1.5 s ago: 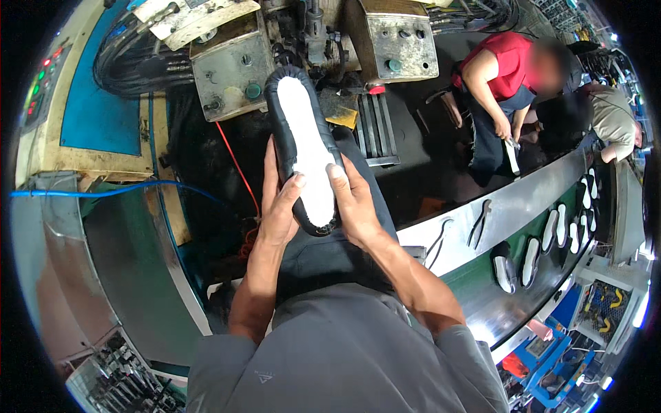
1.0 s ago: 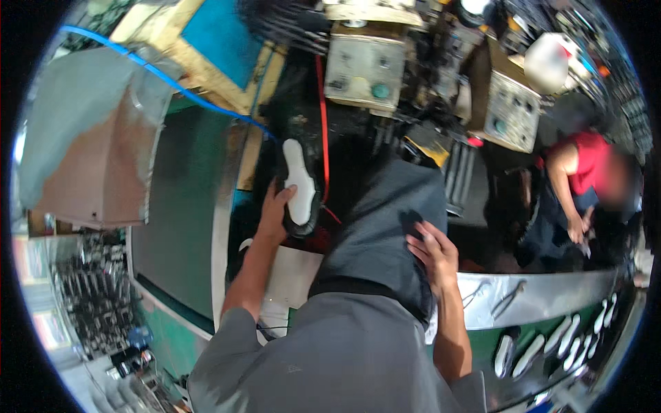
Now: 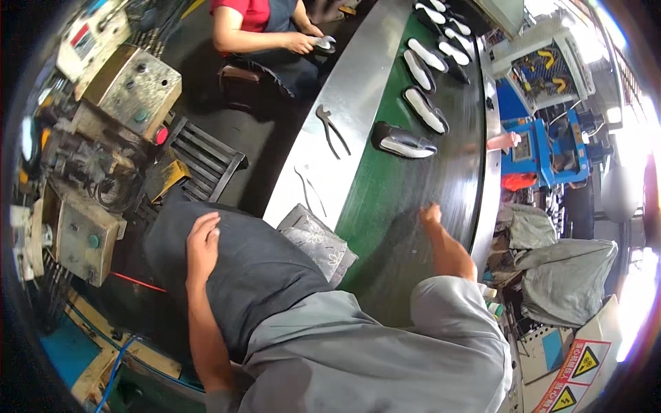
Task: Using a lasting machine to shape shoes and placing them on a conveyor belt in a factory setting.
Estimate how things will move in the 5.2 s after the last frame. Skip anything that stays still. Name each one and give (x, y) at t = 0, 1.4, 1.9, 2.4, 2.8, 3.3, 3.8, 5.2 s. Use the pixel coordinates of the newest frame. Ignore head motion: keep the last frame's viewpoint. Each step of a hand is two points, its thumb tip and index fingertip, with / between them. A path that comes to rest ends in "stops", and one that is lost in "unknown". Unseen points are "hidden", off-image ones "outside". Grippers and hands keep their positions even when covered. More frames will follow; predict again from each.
black shoe with white insole: (403, 142) (208, 216) (186, 290) (176, 301) (177, 305) (152, 305) (141, 302) (172, 249)
left hand: (216, 225)/(220, 215) (208, 223)/(202, 206) (161, 257)/(149, 242) (161, 263)/(153, 249) (159, 267)/(153, 255) (175, 326)/(146, 304) (173, 314)/(149, 303) (154, 223)/(156, 213)
right hand: (424, 206)/(434, 200) (230, 198)/(238, 193) (220, 259)/(237, 261) (172, 244)/(164, 231) (168, 251)/(163, 239) (224, 290)/(180, 245) (213, 259)/(158, 238) (243, 271)/(213, 268)

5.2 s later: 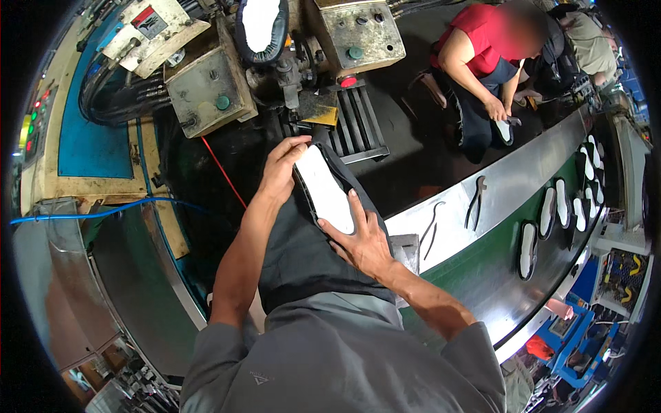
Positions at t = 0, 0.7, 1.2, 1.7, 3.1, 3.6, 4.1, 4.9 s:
black shoe with white insole: (260, 26) (256, 5) (154, 80) (200, 174) (223, 107) (228, 189) (130, 250) hidden
black shoe with white insole: (325, 189) (357, 119) outside outside hidden hidden outside outside
black shoe with white insole: (528, 250) (528, 250) (528, 250) (528, 250) (528, 250) (528, 250) (528, 250) (525, 266)
left hand: (304, 145)/(312, 139) (236, 18)/(251, 21) (143, 138)/(197, 106) (187, 199)/(221, 181) (226, 145)/(230, 118) (244, 212)/(231, 174) (158, 248)/(142, 244) (285, 185)/(291, 174)
right hand: (340, 246)/(322, 224) (360, 199)/(356, 163) (270, 45)/(260, 6) (257, 57)/(245, 20) (241, 29)/(247, 5) (262, 203)/(273, 172) (296, 235)/(292, 223) (493, 269)/(496, 274)

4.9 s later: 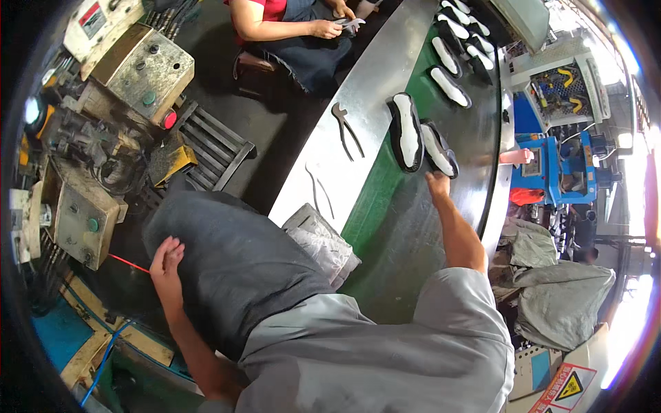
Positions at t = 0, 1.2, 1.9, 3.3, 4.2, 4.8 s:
black shoe with white insole: (439, 150) (185, 277) (168, 322) (165, 311) (151, 333) (107, 316)
left hand: (167, 256)/(167, 243) (177, 210)/(174, 189) (155, 250)/(149, 236) (167, 240)/(162, 228) (219, 330)/(144, 270) (157, 292)/(111, 234)
right hand: (414, 173)/(421, 174) (239, 260)/(248, 220) (191, 246)/(186, 217) (185, 238)/(187, 219) (223, 273)/(198, 230) (207, 277)/(179, 214)

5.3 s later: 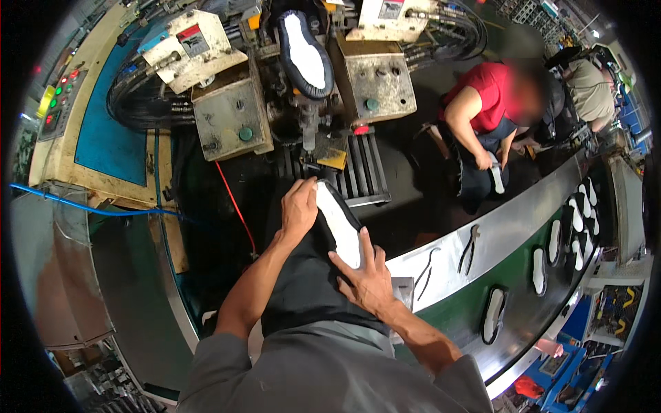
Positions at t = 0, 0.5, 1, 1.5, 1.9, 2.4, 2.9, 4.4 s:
black shoe with white insole: (306, 53) (304, 57) (232, 164) (259, 193) (271, 179) (274, 179) (289, 209) hidden
black shoe with white insole: (340, 224) (376, 122) (295, 33) (288, 40) (285, 26) hidden hidden hidden
black shoe with white insole: (494, 315) (494, 315) (494, 315) (494, 315) (494, 315) (494, 315) (494, 315) (472, 314)
left hand: (317, 187)/(316, 177) (292, 41)/(296, 45) (202, 162)/(248, 153) (238, 199)/(254, 179) (255, 192)/(258, 169) (256, 179)/(265, 168) (268, 221)/(282, 192) (294, 218)/(297, 210)
right hand: (343, 282)/(333, 254) (372, 203)/(372, 165) (305, 90)/(297, 55) (284, 99)/(286, 60) (268, 55)/(275, 21) (259, 60)/(266, 30) (292, 142)/(292, 139) (463, 321)/(484, 315)

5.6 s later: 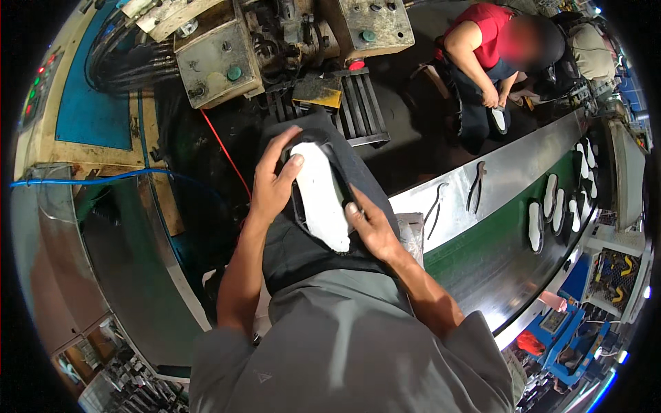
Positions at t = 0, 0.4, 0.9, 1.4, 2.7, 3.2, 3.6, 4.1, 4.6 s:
black shoe with white insole: (321, 194) (346, 208) (348, 211) (357, 202) (320, 168) (386, 142) (399, 144) (385, 158) (364, 168)
left hand: (300, 160)/(292, 130) (318, 139)/(319, 130) (324, 142)/(324, 136) (327, 160)/(326, 140) (310, 218)/(295, 152) (327, 169)/(321, 129) (331, 168)/(319, 122) (326, 156)/(331, 133) (337, 189)/(327, 161)
right hand: (346, 206)/(348, 185) (353, 153)/(355, 141) (343, 146)/(350, 135) (329, 181)/(346, 139) (330, 210)/(336, 165) (362, 183)/(356, 139) (335, 176)/(330, 129) (352, 160)/(343, 133) (347, 198)/(366, 163)

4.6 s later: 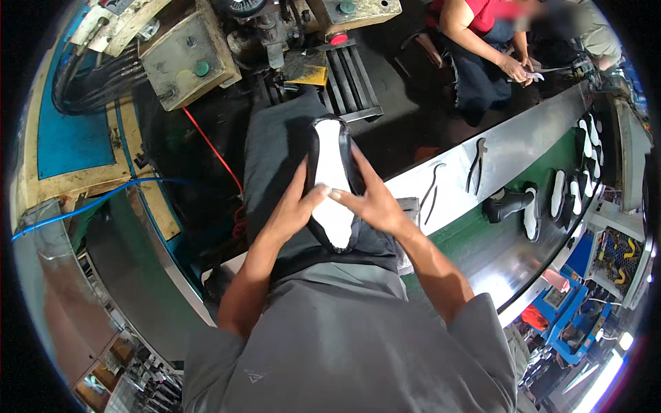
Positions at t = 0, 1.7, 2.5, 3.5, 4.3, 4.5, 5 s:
black shoe with white insole: (246, 8) outside (215, 172) (234, 112) (259, 127) (269, 141) (265, 145)
black shoe with white insole: (333, 184) outside outside outside hidden hidden hidden
left hand: (320, 183)/(309, 151) (172, 3)/outside (188, 191)/(216, 164) (209, 122)/(226, 103) (241, 159)/(239, 105) (264, 181)/(243, 120) (260, 178)/(240, 125)
right hand: (330, 194)/(352, 149) (289, 15)/outside (238, 9)/outside outside (291, 58)/(280, 61) (287, 77)/(278, 68) (301, 154)/(293, 132)

